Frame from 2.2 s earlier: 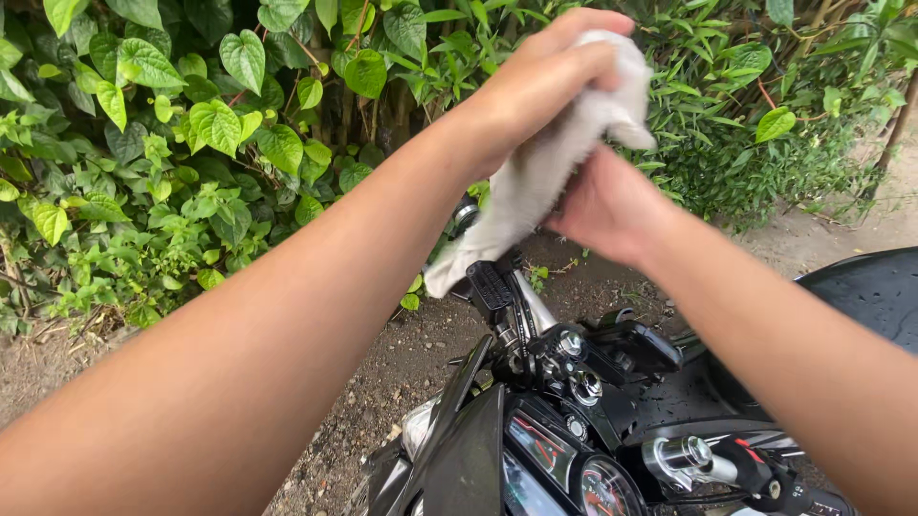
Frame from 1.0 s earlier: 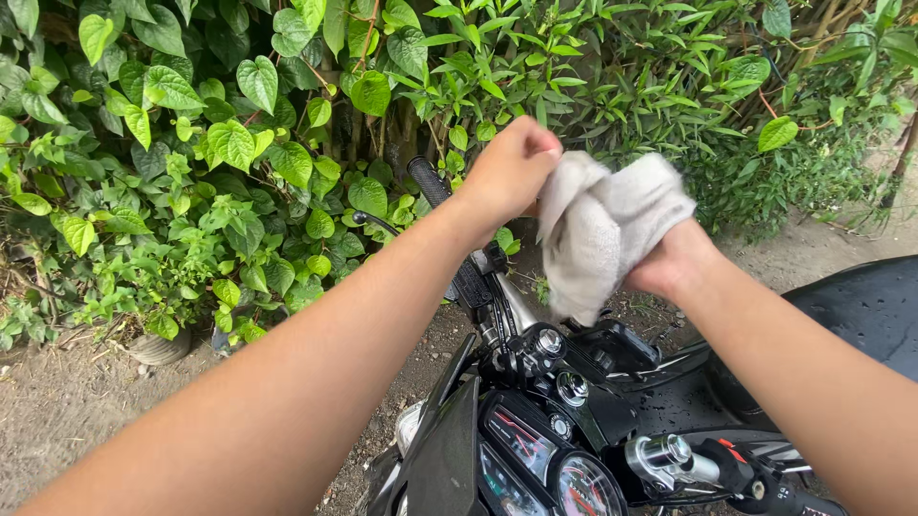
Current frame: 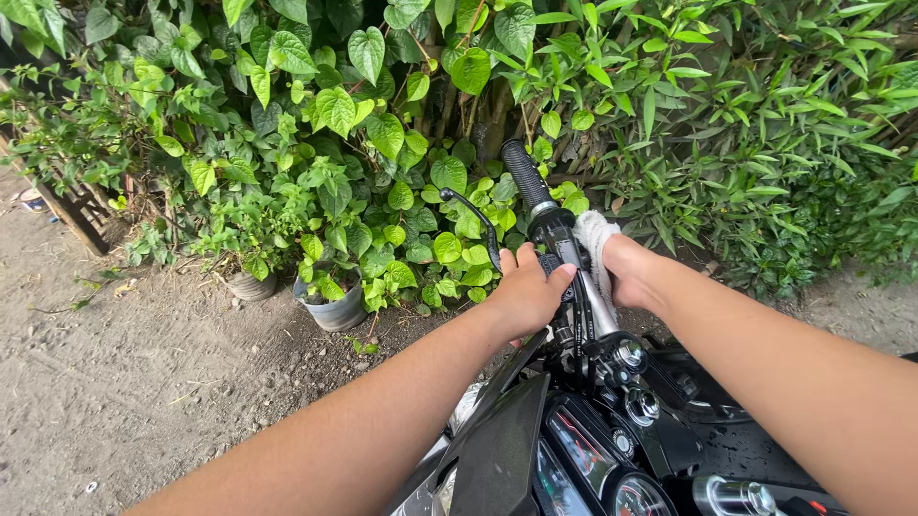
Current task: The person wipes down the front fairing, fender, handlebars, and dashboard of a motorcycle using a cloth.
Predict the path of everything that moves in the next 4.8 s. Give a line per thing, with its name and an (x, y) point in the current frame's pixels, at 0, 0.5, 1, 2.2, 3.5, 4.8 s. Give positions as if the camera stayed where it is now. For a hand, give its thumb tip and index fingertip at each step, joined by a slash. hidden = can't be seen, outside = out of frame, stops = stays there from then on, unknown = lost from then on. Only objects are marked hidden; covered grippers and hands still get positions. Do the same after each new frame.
white cloth: (594, 241) (599, 234) (589, 252) (600, 281) (586, 225) (542, 170)
right hand: (576, 220)/(562, 248) (587, 215)/(558, 242) (590, 244)/(574, 275) (585, 271)/(578, 267) (563, 192)/(549, 227) (521, 147)/(513, 175)

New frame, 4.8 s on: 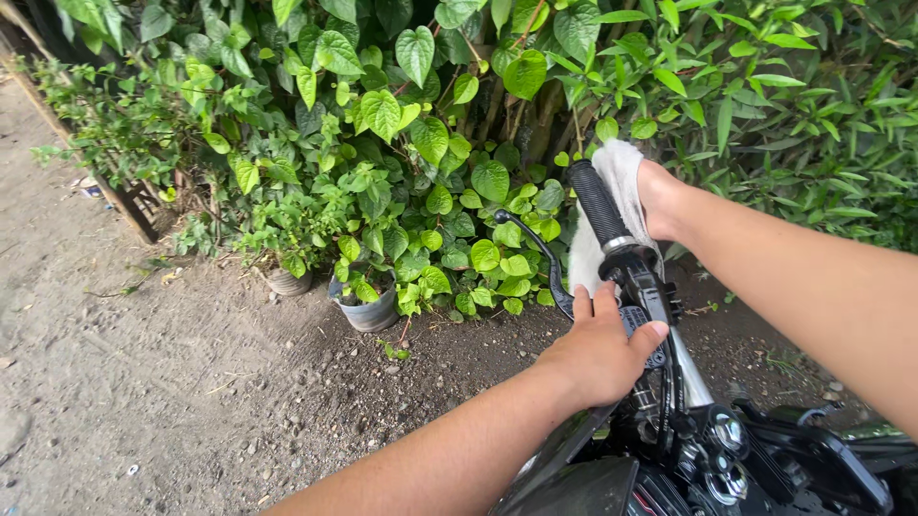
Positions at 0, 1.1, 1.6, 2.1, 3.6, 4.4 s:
white cloth: (614, 193) (803, 198) (770, 321) (698, 370) (719, 249) (666, 285)
left hand: (659, 326)/(596, 281) (674, 330)/(613, 252) (769, 236)/(757, 240) (758, 306)/(718, 307) (552, 332)/(544, 318) (537, 362)/(543, 348)
right hand: (591, 166)/(579, 198) outside/(795, 112) outside/(878, 294) (658, 373)/(659, 349) (703, 221)/(682, 233) (596, 201)/(594, 221)

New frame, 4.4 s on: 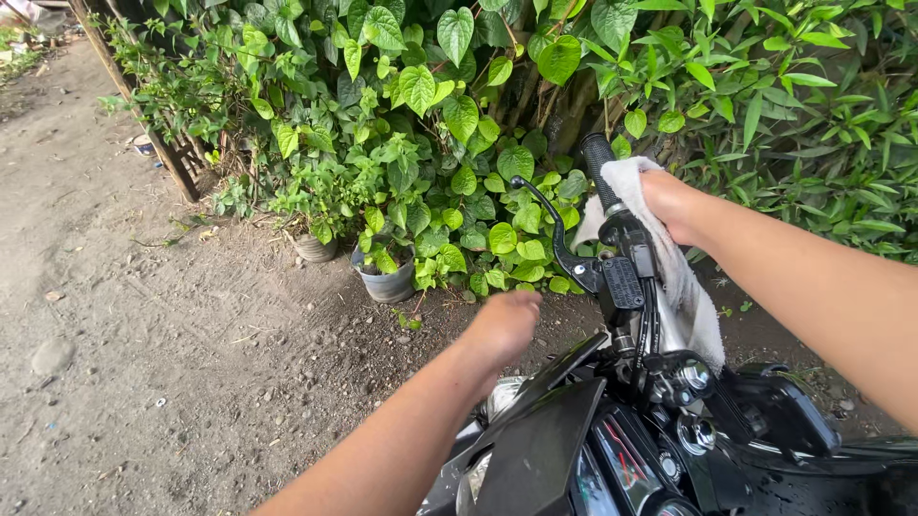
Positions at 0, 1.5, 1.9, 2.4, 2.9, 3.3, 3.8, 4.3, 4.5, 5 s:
white cloth: (663, 258) (618, 184) (640, 216) (776, 222) (773, 430) (676, 493) (675, 495) (693, 479) (691, 481) (680, 473)
black motorcycle handlebar and front assembly: (677, 437) (677, 437) (677, 437) (677, 437) (677, 437) (677, 437) (677, 437) (700, 456) (709, 466) (720, 468)
left hand: (536, 310)/(543, 303) (562, 279)/(569, 285) (560, 279)/(569, 273) (722, 274)/(678, 246) (720, 450)/(705, 431) outside/(666, 444) (652, 459)/(607, 396) (680, 451)/(620, 378) (690, 460)/(616, 389) outside/(686, 478)
right hand: (606, 177)/(603, 195) (607, 137)/(599, 151) (647, 200)/(632, 206) (890, 135)/(781, 158) (886, 372)/(789, 366) (723, 476)/(693, 454) (737, 445)/(705, 418) (718, 387)/(704, 318) (724, 403)/(702, 328) (726, 392)/(691, 325)

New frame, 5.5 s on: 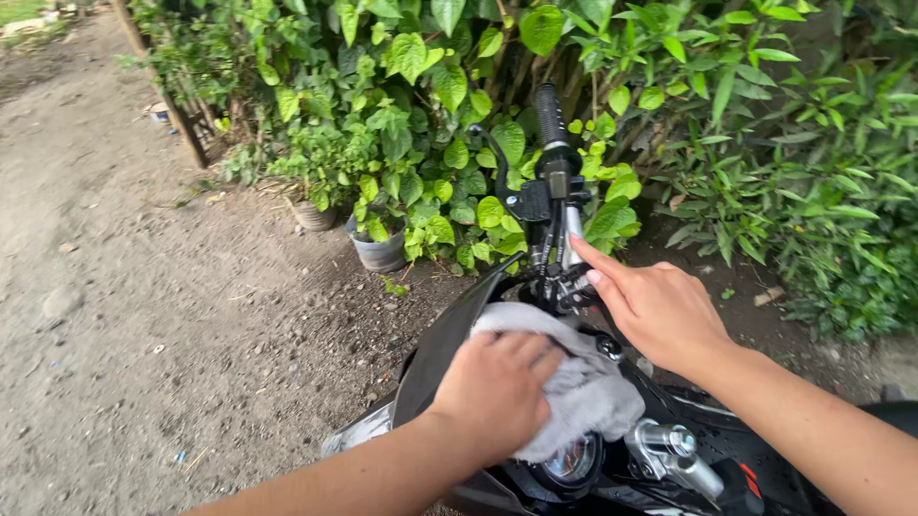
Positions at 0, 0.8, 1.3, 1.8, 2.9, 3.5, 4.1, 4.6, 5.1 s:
white cloth: (571, 384) (582, 229) (594, 281) (558, 339) (550, 344) (533, 346) (553, 179) (495, 240) (543, 204)
left hand: (552, 410)/(556, 364) (560, 233)/(547, 212) (585, 297)/(586, 270) (596, 408)/(600, 334) (585, 392)/(579, 361) (572, 399)/(579, 346) (573, 217)/(565, 150) (505, 186)/(484, 190) (553, 184)/(525, 151)
right hand: (596, 280)/(571, 236) (620, 278)/(612, 264) (659, 242)/(642, 234) (649, 243)/(626, 243) (642, 243)/(623, 247) (634, 243)/(615, 250) (582, 227)/(589, 226) (577, 250)/(576, 228) (578, 253)/(579, 244)

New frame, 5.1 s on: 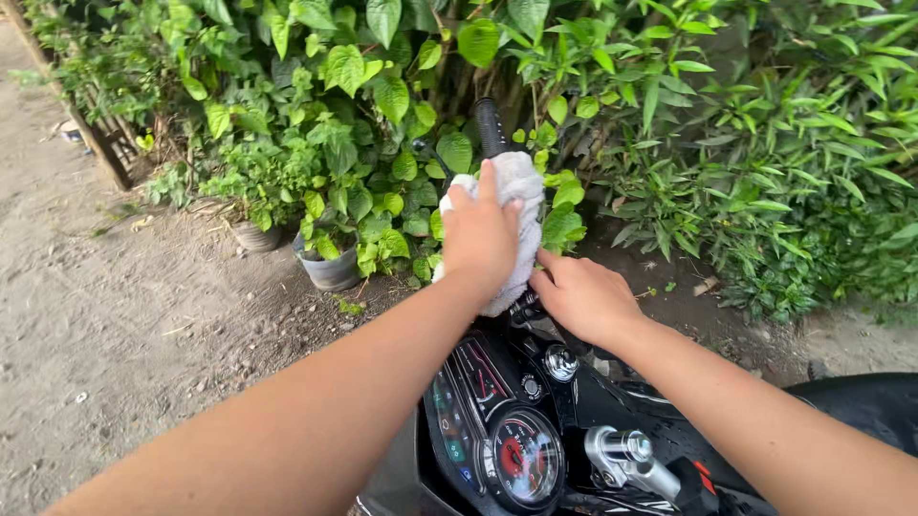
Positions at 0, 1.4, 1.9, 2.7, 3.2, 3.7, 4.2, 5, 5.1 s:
white cloth: (505, 226) (507, 347) (513, 383) (530, 386) (503, 369) (415, 333) (403, 335) (501, 288) (514, 304)
left hand: (514, 207)/(485, 174) (478, 278)/(486, 264) (394, 382)/(406, 362) (445, 395)/(419, 315) (407, 411)/(381, 320) (352, 415)/(361, 361) (336, 329)/(372, 334) (419, 375)/(428, 296) (420, 375)/(430, 297)
right hand: (540, 277)/(541, 266) (599, 266)/(600, 253) (457, 393)/(518, 351) (458, 427)/(489, 347) (528, 363)/(525, 318) (377, 408)/(365, 374) (402, 356)/(392, 329) (503, 295)/(521, 239) (499, 323)/(504, 261)

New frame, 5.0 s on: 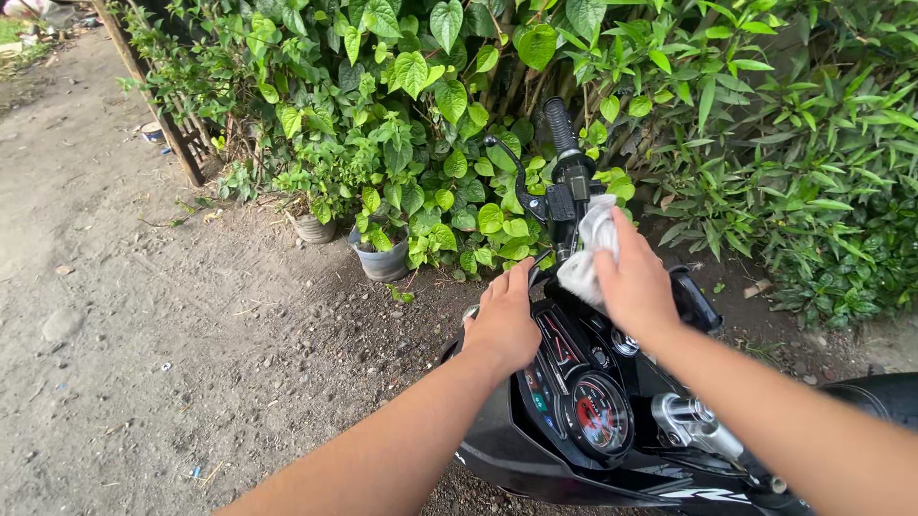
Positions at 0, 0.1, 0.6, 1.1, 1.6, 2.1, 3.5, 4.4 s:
white cloth: (591, 252) (607, 263) (609, 265) (602, 262) (584, 349) (576, 356) (598, 355) (613, 280)
right hand: (594, 257)/(607, 209) (594, 280)/(598, 226) (592, 298)/(598, 241) (600, 312)/(594, 248) (547, 370)/(546, 313) (540, 401)/(536, 334) (561, 380)/(557, 327) (592, 290)/(607, 237)

